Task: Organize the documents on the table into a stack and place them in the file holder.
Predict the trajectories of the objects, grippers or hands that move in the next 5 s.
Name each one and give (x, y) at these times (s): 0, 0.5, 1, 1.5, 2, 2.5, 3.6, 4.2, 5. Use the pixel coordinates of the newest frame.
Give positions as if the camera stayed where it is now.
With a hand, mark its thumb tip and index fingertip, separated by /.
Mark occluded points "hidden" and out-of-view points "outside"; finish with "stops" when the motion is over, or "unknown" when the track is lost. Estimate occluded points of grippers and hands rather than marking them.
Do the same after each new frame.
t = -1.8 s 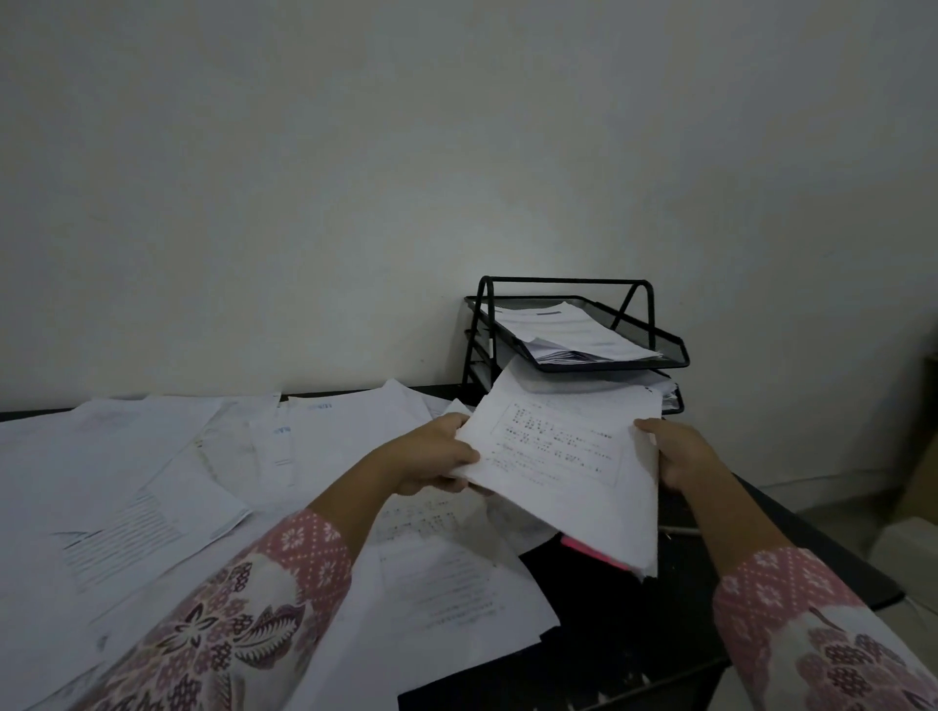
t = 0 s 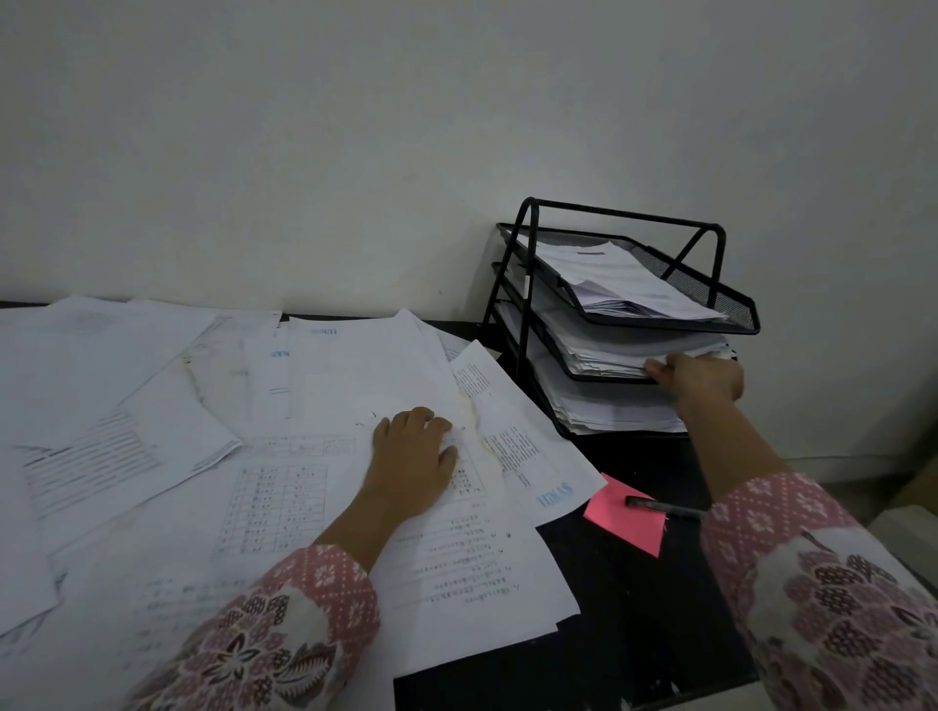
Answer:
paper stack with mostly blank top sheet: (85, 367) (85, 367) (85, 367) (85, 367) (85, 367) (91, 375) (23, 478) outside (90, 470)
left hand: (452, 442)/(447, 424) (417, 444)/(421, 424) (196, 435)/(208, 415) (31, 429)/outside (70, 425)/(84, 421) (2, 423)/outside outside outside outside

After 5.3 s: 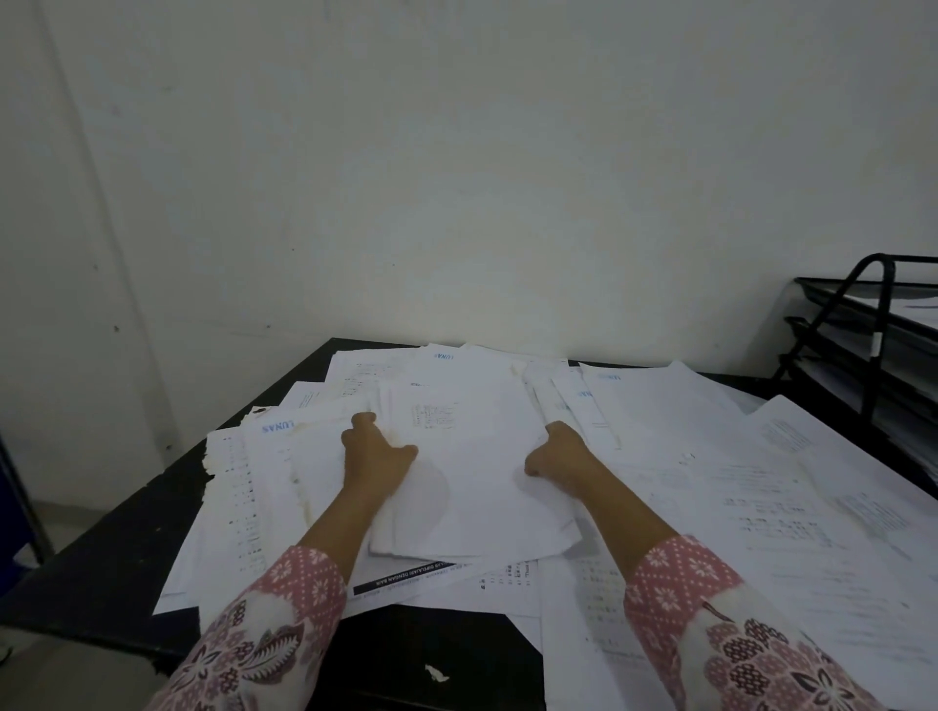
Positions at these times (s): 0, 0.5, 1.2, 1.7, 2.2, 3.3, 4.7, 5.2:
paper stack with mostly blank top sheet: (469, 462) (477, 379) (538, 342) (543, 352) (678, 360) outside outside outside
left hand: (415, 443)/(373, 415) (411, 383)/(391, 363) (459, 317)/(438, 305) (467, 327)/(455, 326) (573, 315)/(570, 300) (854, 498)/(850, 476) (876, 496)/(844, 474) (856, 513)/(823, 494)
right hand: (536, 467)/(539, 449) (550, 401)/(556, 368) (613, 316)/(622, 297) (609, 341)/(609, 325) (765, 309)/(764, 317) outside outside outside

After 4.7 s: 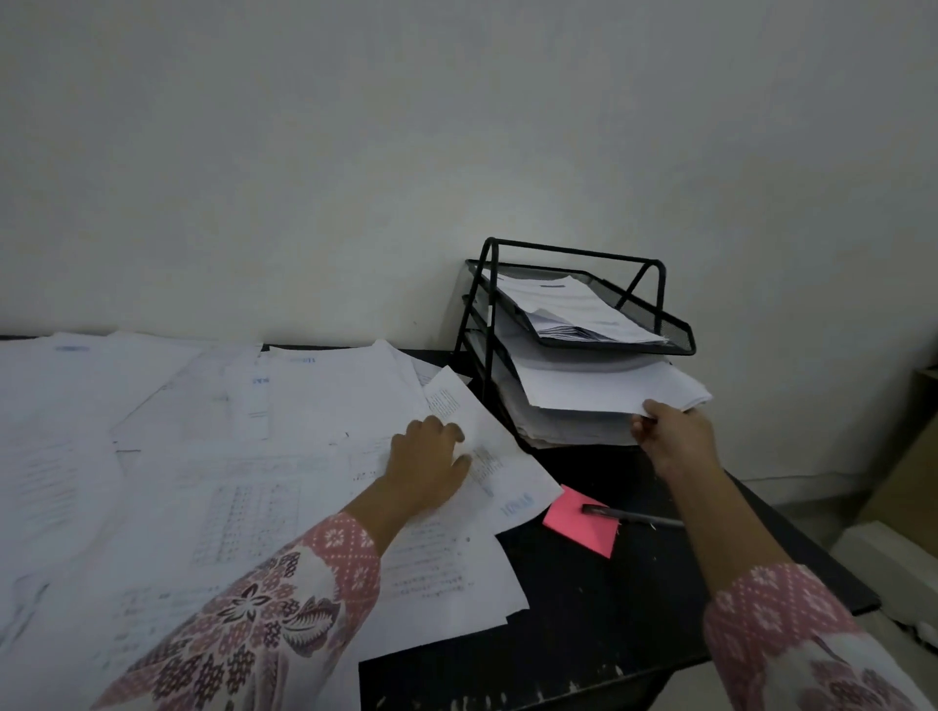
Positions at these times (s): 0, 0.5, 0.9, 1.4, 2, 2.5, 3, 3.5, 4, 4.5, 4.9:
paper stack with mostly blank top sheet: (601, 381) (589, 365) (582, 367) stops
paper stack with printed table on top: (227, 550) (227, 550) (227, 550) (227, 550) (244, 579) (381, 549) (346, 531) (316, 459) (356, 396) (385, 406) (369, 418)
left hand: (470, 449)/(459, 433) (447, 469)/(447, 453) (446, 471)/(447, 452) (281, 461)/(290, 447) (174, 469)/(157, 431) (219, 458)/(211, 440) (235, 456)/(224, 441) (260, 445)/(257, 416) (239, 414)/(243, 421) (310, 437)/(255, 403) (231, 455)/(210, 426)
right hand: (641, 406)/(649, 397) (639, 379)/(638, 375) (600, 386)/(609, 379) (371, 443)/(382, 445) (307, 505)/(346, 490) (434, 471)/(455, 450) (394, 448)/(402, 438) (393, 393)/(396, 389) (426, 430)/(428, 414) (464, 429)/(463, 417) (451, 429)/(448, 418)

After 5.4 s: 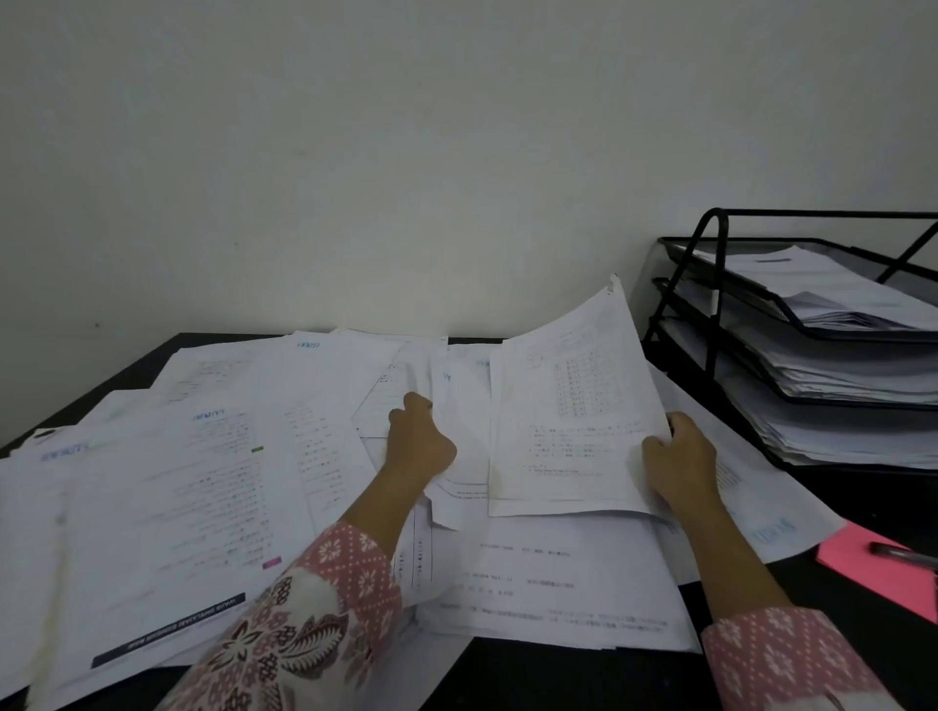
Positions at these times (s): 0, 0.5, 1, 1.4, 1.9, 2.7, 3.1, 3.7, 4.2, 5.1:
paper stack with printed table on top: (572, 410) (514, 434) (512, 356) (507, 341) (513, 336) (516, 343) (596, 406) (724, 555) (866, 542) (913, 453)
left hand: (446, 450)/(424, 406) (466, 438)/(426, 421) (450, 395)/(434, 358) (439, 316)/(412, 296) (440, 242)/(396, 143) (437, 369)/(429, 368) (508, 374)/(495, 352) (627, 488)/(628, 472) (718, 512)/(741, 511) (795, 458)/(772, 437)
right hand: (661, 441)/(653, 428) (589, 443)/(592, 424) (575, 396)/(604, 375) (598, 344)/(617, 314) (633, 255)/(656, 144) (603, 397)/(598, 379) (694, 362)/(694, 363) (825, 502)/(812, 504) outside outside

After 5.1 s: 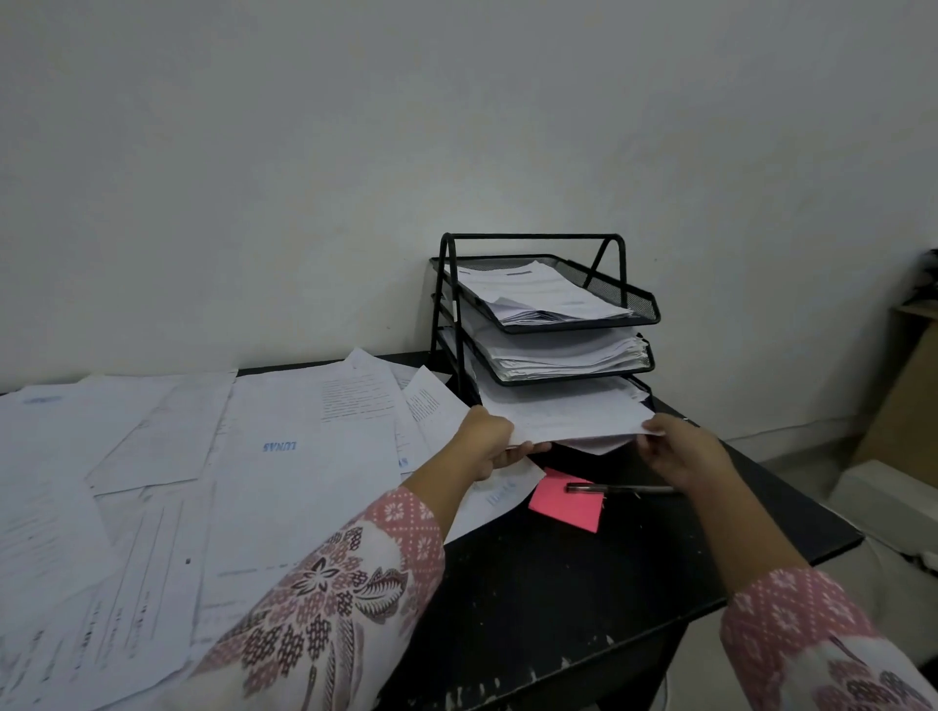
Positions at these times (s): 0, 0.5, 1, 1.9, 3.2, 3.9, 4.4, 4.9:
paper stack with printed table on top: (564, 410) (564, 398) (556, 398) (507, 410) hidden hidden hidden hidden
paper stack with black-banner top sheet: outside outside outside outside outside outside outside (36, 539)
left hand: (508, 430)/(502, 416) (526, 410)/(502, 392) (519, 402)/(504, 392) (56, 527)/(90, 507) outside outside outside outside
right hand: (640, 429)/(644, 428) (634, 395)/(639, 390) (618, 398)/(617, 389) (185, 502)/(188, 498) (32, 526)/(60, 504) (75, 499)/(66, 509) (23, 518)/(63, 516) (78, 469)/(100, 460)

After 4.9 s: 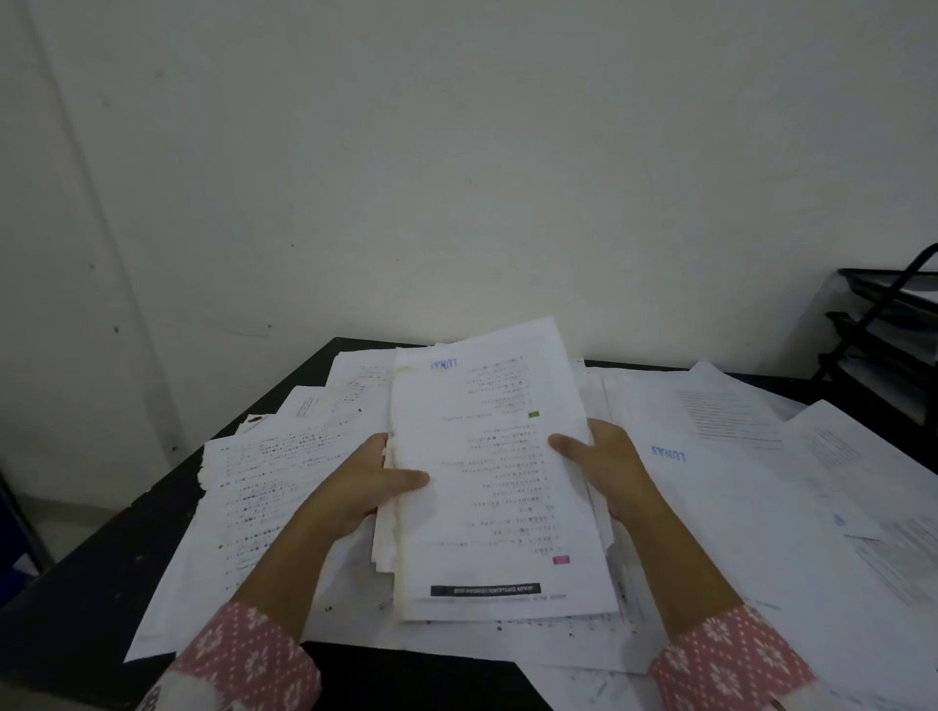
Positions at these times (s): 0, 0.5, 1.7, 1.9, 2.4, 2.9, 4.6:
paper stack with black-banner top sheet: (495, 476) (545, 452) (535, 451) (529, 457) (470, 439) (310, 424) (352, 419)
written sheet with torn edge: (267, 498) (267, 498) (267, 498) (267, 498) (267, 498) (341, 534) (466, 388)
left hand: (431, 467)/(410, 441) (413, 424)/(400, 416) (446, 435)/(433, 453) (466, 449)/(454, 466) (402, 461)/(377, 422) (253, 480)/(241, 450) (287, 454)/(275, 417)
right hand: (549, 433)/(552, 427) (606, 451)/(610, 438) (602, 451)/(606, 443) (592, 455)/(598, 443) (582, 436)/(573, 443) (408, 505)/(450, 512) (474, 434)/(491, 428)

